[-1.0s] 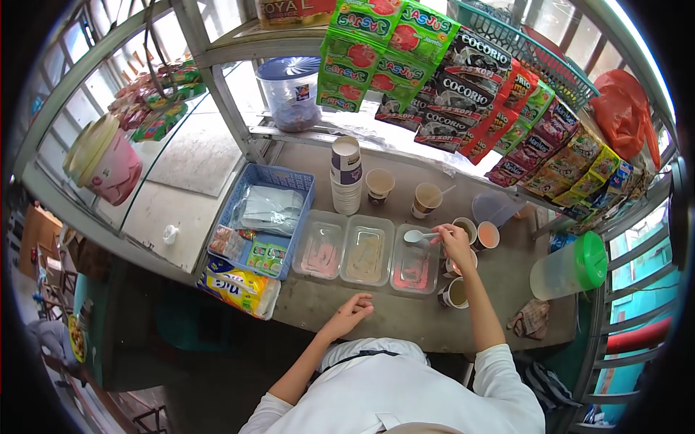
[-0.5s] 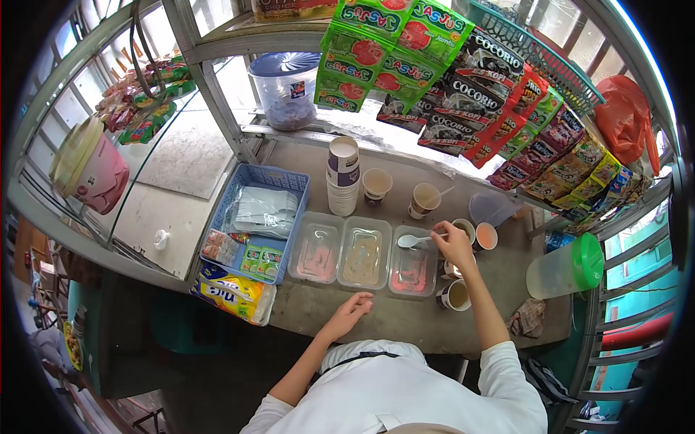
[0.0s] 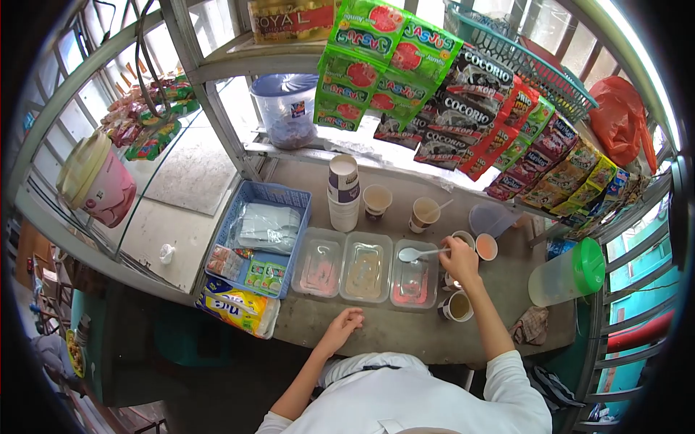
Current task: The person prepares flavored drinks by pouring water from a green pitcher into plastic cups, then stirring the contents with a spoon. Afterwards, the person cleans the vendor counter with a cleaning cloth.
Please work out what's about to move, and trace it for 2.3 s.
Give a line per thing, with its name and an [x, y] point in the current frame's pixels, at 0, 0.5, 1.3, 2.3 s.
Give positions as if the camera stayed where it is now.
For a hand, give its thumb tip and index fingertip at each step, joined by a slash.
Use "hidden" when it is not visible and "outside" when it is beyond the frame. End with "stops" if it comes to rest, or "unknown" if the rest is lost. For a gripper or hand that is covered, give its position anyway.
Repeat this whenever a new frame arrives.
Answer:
left hand: [359, 318]/[362, 311] [361, 316]/[364, 310] [352, 222]/[331, 204] [347, 210]/[329, 200]
right hand: [440, 253]/[444, 245] [434, 259]/[435, 250] [335, 184]/[352, 142] [335, 180]/[353, 145]

